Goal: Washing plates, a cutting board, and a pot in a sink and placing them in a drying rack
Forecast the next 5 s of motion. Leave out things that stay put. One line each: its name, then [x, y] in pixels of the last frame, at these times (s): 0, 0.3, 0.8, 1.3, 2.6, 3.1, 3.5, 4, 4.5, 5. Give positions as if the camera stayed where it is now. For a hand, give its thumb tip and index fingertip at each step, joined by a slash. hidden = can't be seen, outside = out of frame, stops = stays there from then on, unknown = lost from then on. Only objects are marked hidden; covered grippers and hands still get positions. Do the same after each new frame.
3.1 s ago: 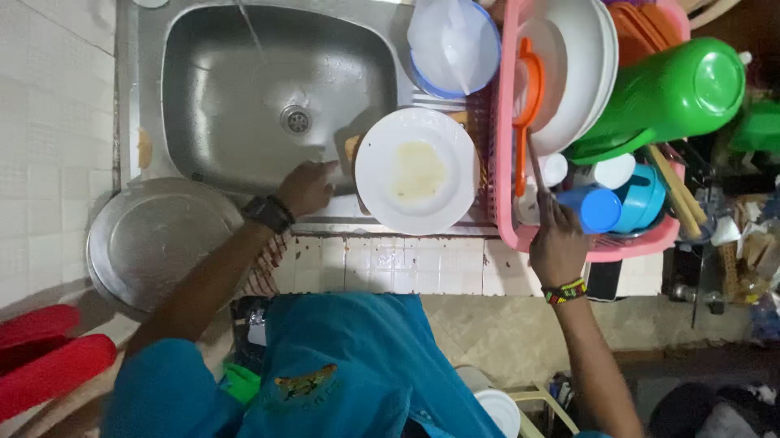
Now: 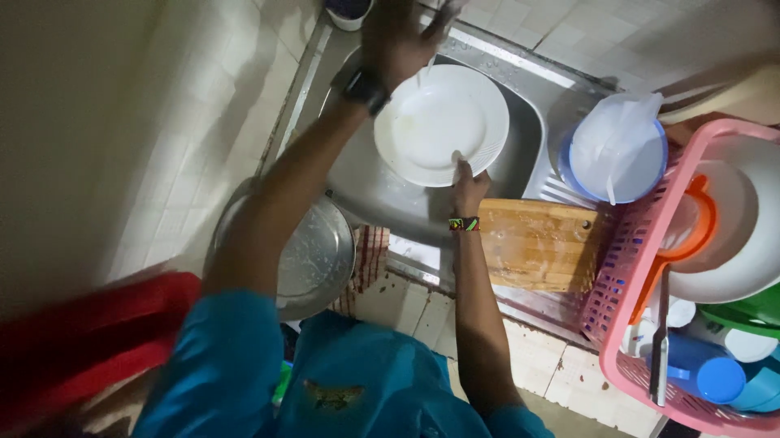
white ceramic plate: [441, 125] [430, 132] [440, 136] [460, 114] [468, 97] [437, 120] [400, 94] [434, 85] [456, 130] [459, 124]
left hand: [442, 13]/outside [387, 78]/[379, 81] [393, 87]/[406, 93] [393, 71]/[399, 78] [384, 71]/[396, 66] [382, 92]/[378, 116] [343, 78]/[353, 93] [373, 68]/[363, 70] [431, 64]/[443, 35] [437, 57]/[439, 29]
right hand: [460, 159]/[461, 152] [455, 164]/[453, 158] [434, 161]/[472, 135] [397, 125]/[410, 91] [394, 99]/[384, 62] [409, 47]/[415, 16] [447, 95]/[473, 83] [492, 124]/[483, 119] [518, 159]/[501, 170] [515, 160]/[497, 175]

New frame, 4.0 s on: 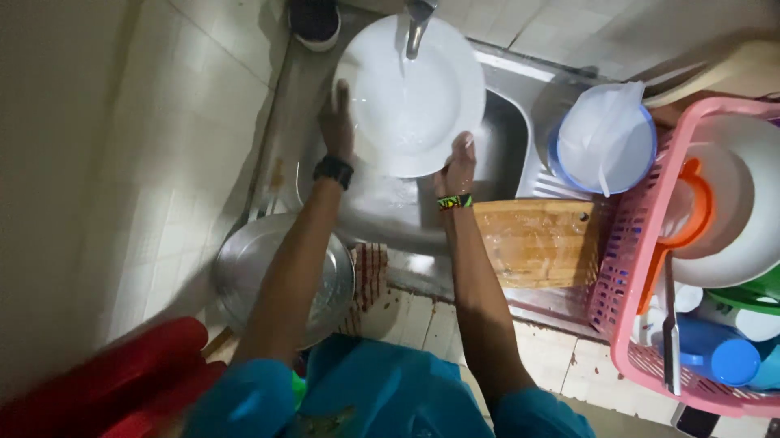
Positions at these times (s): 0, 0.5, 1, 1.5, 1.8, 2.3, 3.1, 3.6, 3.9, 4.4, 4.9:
white ceramic plate: [409, 96] [437, 140] [437, 135] [436, 113] [421, 98] [427, 91] [420, 107] [361, 131] [391, 125] [421, 117] [401, 118]
left hand: [344, 89]/[335, 91] [402, 77]/[411, 48] [407, 70]/[405, 42] [391, 150]/[397, 109] [390, 178]/[404, 155] [403, 185]/[401, 179] [402, 193]/[414, 185] [391, 207]/[423, 159] [398, 188]/[423, 163] [375, 112]/[377, 118] [357, 66]/[364, 57]
right hand: [470, 131]/[462, 126] [500, 164]/[486, 175] [496, 168]/[480, 183] [497, 146]/[483, 154] [483, 120]/[485, 116] [494, 141]/[486, 123] [483, 133]/[475, 131] [426, 126]/[414, 124] [452, 113]/[437, 115] [481, 120]/[499, 109] [462, 116]/[466, 139]

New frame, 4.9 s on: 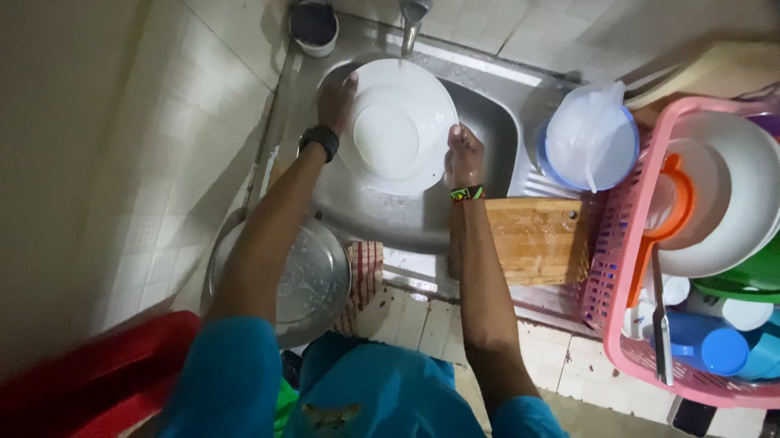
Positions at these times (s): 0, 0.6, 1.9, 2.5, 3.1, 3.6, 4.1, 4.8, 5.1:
white ceramic plate: [396, 125] [382, 116] [371, 98] [419, 99] [432, 101] [407, 124] [376, 115] [367, 116] [404, 83]
left hand: [354, 75]/[361, 67] [337, 87]/[319, 73] [431, 160]/[441, 124] [403, 179]/[431, 178] [407, 166]/[398, 114] [407, 91]/[389, 62] [434, 117]/[415, 66] [415, 179]/[429, 121] [430, 173]/[456, 144]
right hand: [455, 123]/[459, 145] [443, 94]/[425, 89] [440, 75]/[448, 91] [494, 105]/[479, 107] [498, 111]/[487, 111] [474, 125]/[466, 139] [446, 118]/[439, 127] [440, 101]/[427, 97] [469, 103]/[452, 115]

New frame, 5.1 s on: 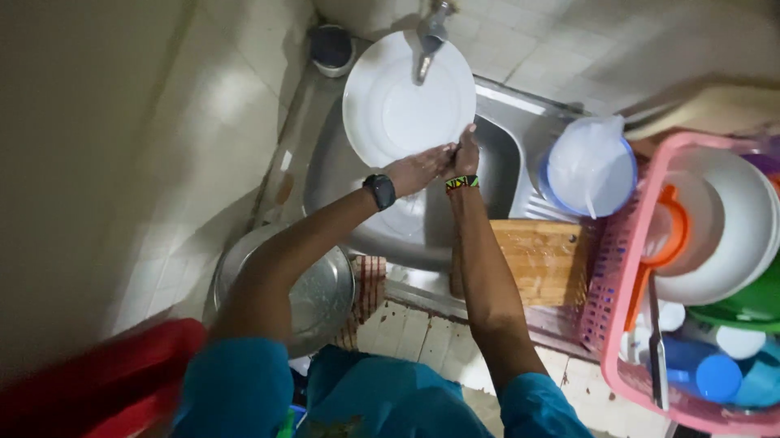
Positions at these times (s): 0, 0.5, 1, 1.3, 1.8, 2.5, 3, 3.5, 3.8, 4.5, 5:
white ceramic plate: [409, 102] [440, 121] [443, 144] [416, 168] [411, 146] [416, 118] [431, 138] [428, 152] [426, 153] [395, 126] [415, 140]
left hand: [431, 188]/[456, 162] [416, 173]/[437, 178] [400, 133]/[415, 115] [368, 129]/[370, 123] [364, 94]/[374, 104] [359, 106]/[359, 102] [369, 122]/[373, 114] [359, 115]/[369, 131] [361, 107]/[371, 121] [337, 109]/[341, 113] [353, 113]/[358, 139]
right hand: [471, 124]/[453, 135] [500, 150]/[481, 156] [506, 164]/[488, 182] [481, 169]/[469, 180] [414, 190]/[415, 196] [413, 201]/[434, 162] [378, 197]/[376, 162] [378, 149]/[382, 106] [369, 153]/[371, 113] [420, 179]/[428, 148] [420, 127]/[453, 92]

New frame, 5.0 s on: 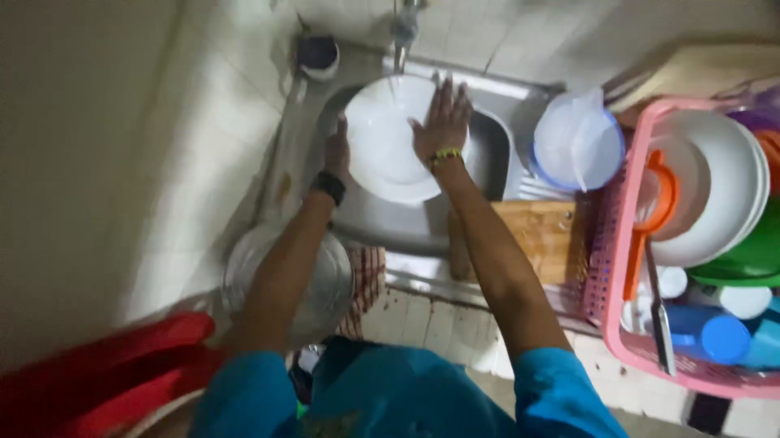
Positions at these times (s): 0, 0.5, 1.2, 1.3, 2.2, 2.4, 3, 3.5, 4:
white ceramic plate: [406, 137] [424, 135] [442, 141] [441, 140] [635, 234] outside [759, 177] [763, 195] [697, 198]
orange plastic strainer: [650, 204] [650, 204] [650, 204] [650, 204] [650, 204] [650, 204] [650, 204] [650, 204] [678, 193]
left hand: [343, 118]/[352, 143] [361, 113]/[369, 131] [376, 134]/[377, 144] [371, 146]/[380, 152] [412, 164]/[420, 150] [423, 189]/[437, 165] [418, 241]/[422, 217] [435, 278]/[434, 260] [436, 290]/[439, 276]
right hand: [408, 124]/[437, 87] [383, 195]/[380, 158] [468, 183]/[486, 169] [469, 185]/[485, 171] [748, 293]/[749, 250] outside outside outside [759, 237]/outside

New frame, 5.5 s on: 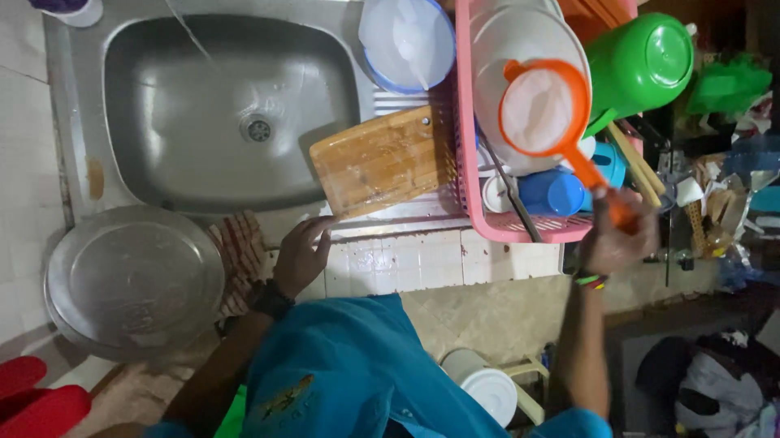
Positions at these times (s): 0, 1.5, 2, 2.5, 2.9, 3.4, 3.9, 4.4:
orange plastic strainer: [548, 117] [481, 133] stops
left hand: [326, 233]/[338, 222] [284, 241]/[290, 229] [140, 273]/[116, 263] [101, 298]/[59, 297] [85, 264]/[60, 255] [129, 246]/[95, 224] [133, 236]/[100, 216] [134, 228]/[101, 214]
right hand: [593, 185]/[616, 197] [520, 69]/[536, 66] [326, 196]/[326, 175] [224, 267]/[211, 235] [216, 274]/[203, 234] [217, 272]/[199, 231] [208, 271]/[196, 228] [206, 271]/[194, 226]

